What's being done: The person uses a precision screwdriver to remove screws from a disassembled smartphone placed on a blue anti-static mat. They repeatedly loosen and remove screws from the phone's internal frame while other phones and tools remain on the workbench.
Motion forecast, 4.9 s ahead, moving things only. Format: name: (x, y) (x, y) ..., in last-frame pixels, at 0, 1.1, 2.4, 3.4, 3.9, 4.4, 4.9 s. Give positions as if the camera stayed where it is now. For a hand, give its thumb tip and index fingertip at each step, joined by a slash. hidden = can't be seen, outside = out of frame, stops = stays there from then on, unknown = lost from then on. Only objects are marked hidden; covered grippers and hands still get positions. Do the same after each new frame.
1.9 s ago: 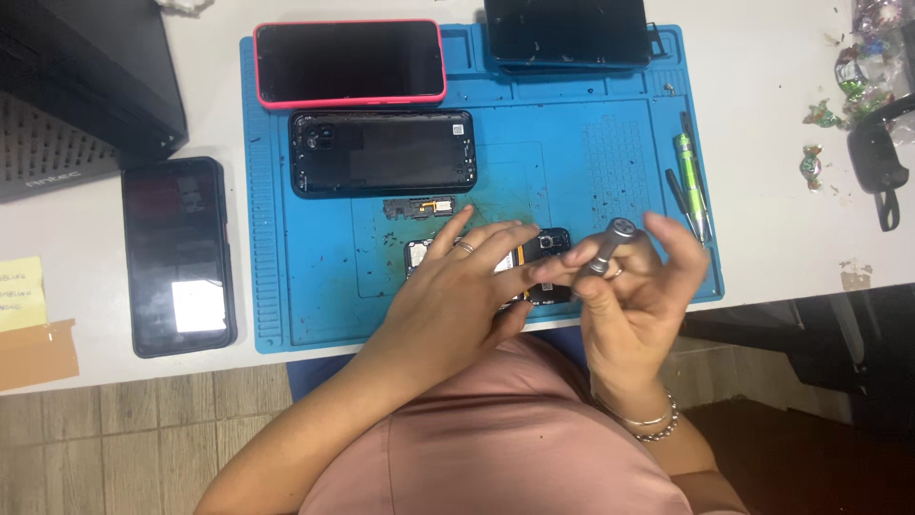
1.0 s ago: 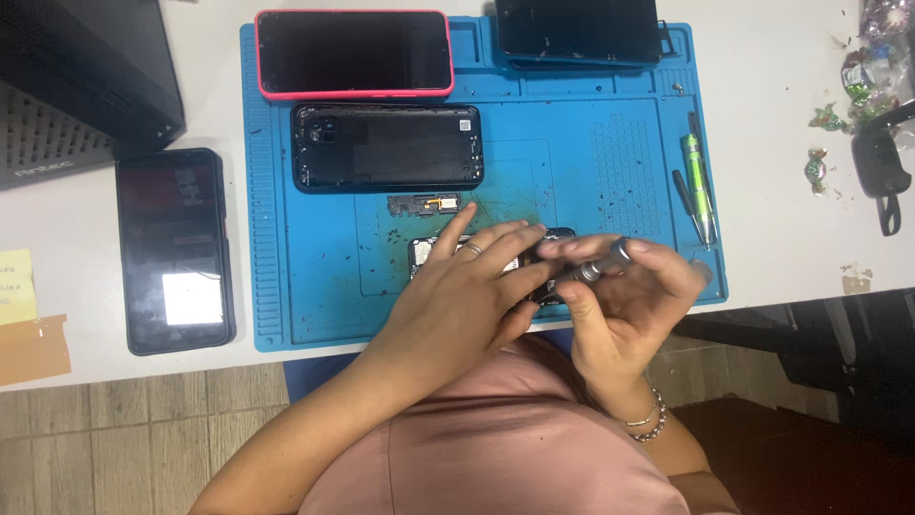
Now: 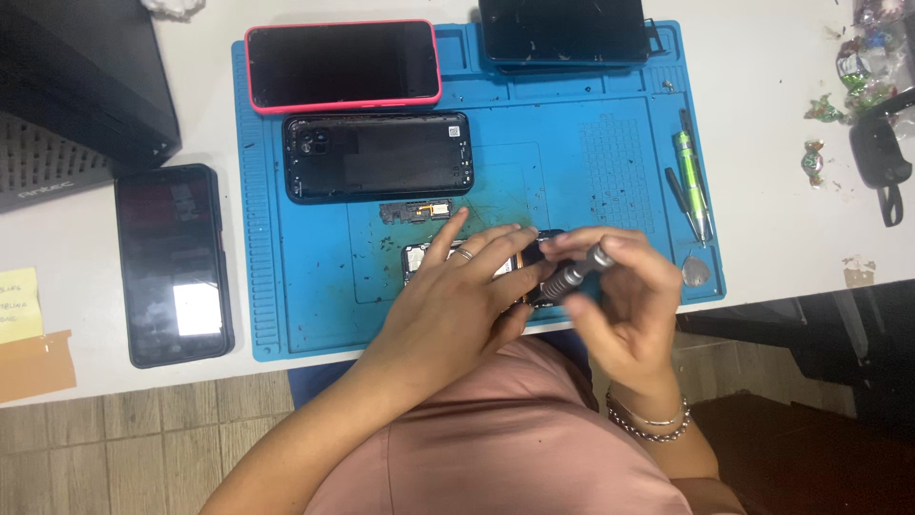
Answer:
silver precision screwdriver: (570, 276) (572, 274) (579, 276) (582, 327) stops
left hand: (523, 304)/(549, 269) (525, 304)/(548, 269) (524, 304)/(551, 262) (531, 306)/(551, 257) (513, 310)/(524, 301) (523, 312)/(520, 302) (533, 301)/(547, 279)
right hand: (570, 297)/(609, 248) (590, 278)/(620, 251) (594, 287)/(627, 259) (553, 306)/(557, 275) stops

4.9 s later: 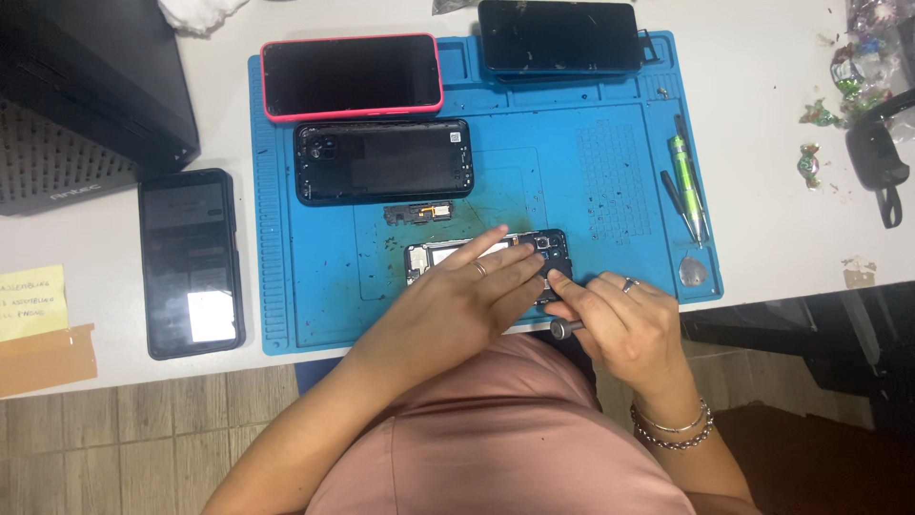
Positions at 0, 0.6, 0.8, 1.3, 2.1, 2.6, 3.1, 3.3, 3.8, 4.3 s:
silver precision screwdriver: (575, 326) (574, 327) (574, 326) (636, 287) (577, 280) (600, 276) (579, 280) (578, 280) (558, 292) (563, 287)
left hand: (529, 298)/(542, 276) (532, 298)/(539, 254) (535, 304)/(538, 247) (534, 303)/(537, 244) (537, 306)/(534, 243) (530, 307)/(556, 275) (527, 311)/(551, 278) stops
right hand: (550, 304)/(552, 276) (547, 304)/(552, 274) (547, 303)/(551, 273) (630, 305)/(699, 241) (560, 293)/(612, 238) (584, 289)/(653, 238) (562, 293)/(618, 242) (560, 297)/(617, 246) (549, 307)/(577, 265) (533, 324)/(588, 258)

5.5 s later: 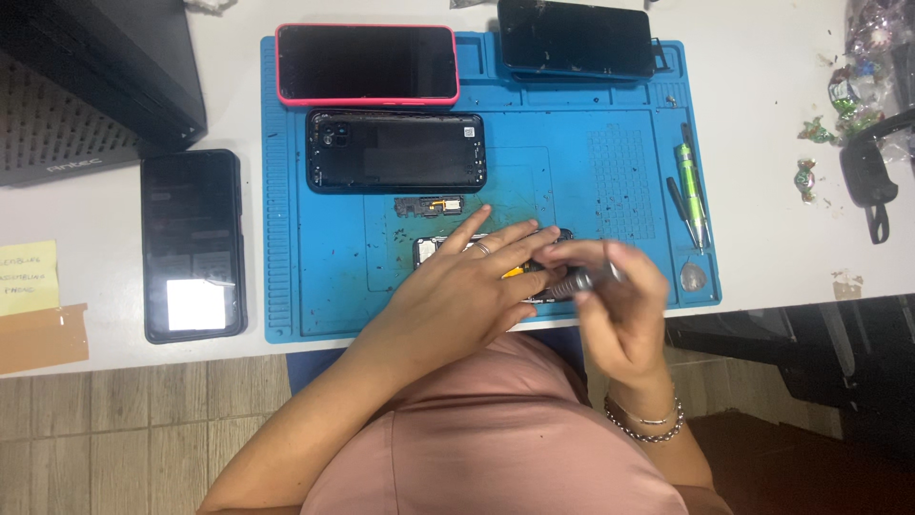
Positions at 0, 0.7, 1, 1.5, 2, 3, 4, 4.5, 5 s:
silver precision screwdriver: (578, 283) (578, 285) (580, 283) (587, 280) (586, 266) (570, 298) (581, 283) (581, 285) (576, 273)
right hand: (584, 290)/(612, 249) (555, 303)/(611, 256) (565, 302)/(613, 253) (571, 297)/(623, 252) (567, 284)/(624, 220) (581, 309)/(596, 286) (556, 321)/(621, 246) (590, 294)/(613, 258) (557, 295)/(606, 235)

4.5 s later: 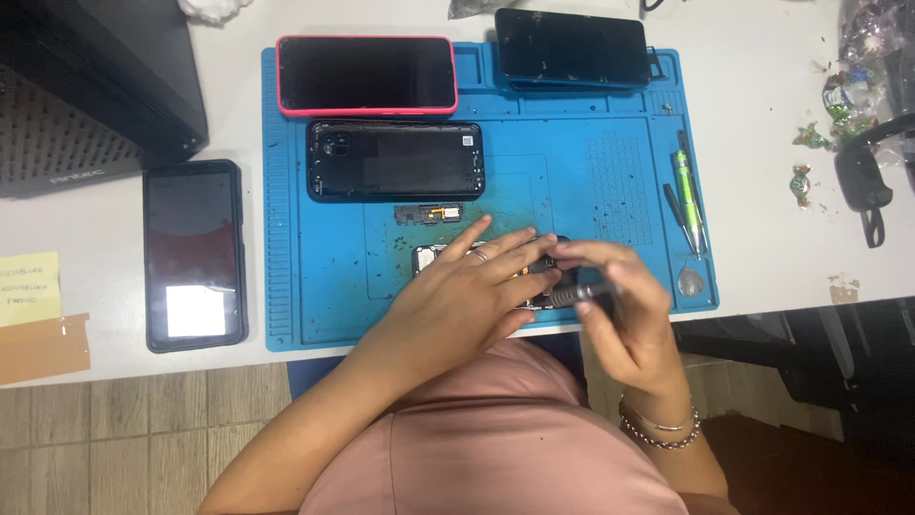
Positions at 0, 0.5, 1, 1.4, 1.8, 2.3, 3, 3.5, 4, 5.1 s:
silver precision screwdriver: (578, 292) (573, 280) (573, 287) (571, 289) (578, 293) (582, 289) (634, 280) (639, 281) (665, 262) (649, 232)
left hand: (527, 312)/(557, 277) (528, 314)/(551, 283) (528, 320)/(562, 277) (532, 321)/(545, 286) (528, 318)/(550, 280) (524, 318)/(555, 267) (542, 307)/(567, 251) (549, 301)/(562, 255) (549, 304)/(550, 260) (544, 307)/(552, 204)
right hand: (587, 300)/(609, 265) (554, 302)/(601, 243) (543, 317)/(598, 252) (554, 306)/(586, 248) (567, 313)/(607, 260) (569, 303)/(621, 256) (615, 292)/(701, 254) (617, 293)/(708, 259) (643, 267)/(734, 239) (631, 245)/(700, 194)

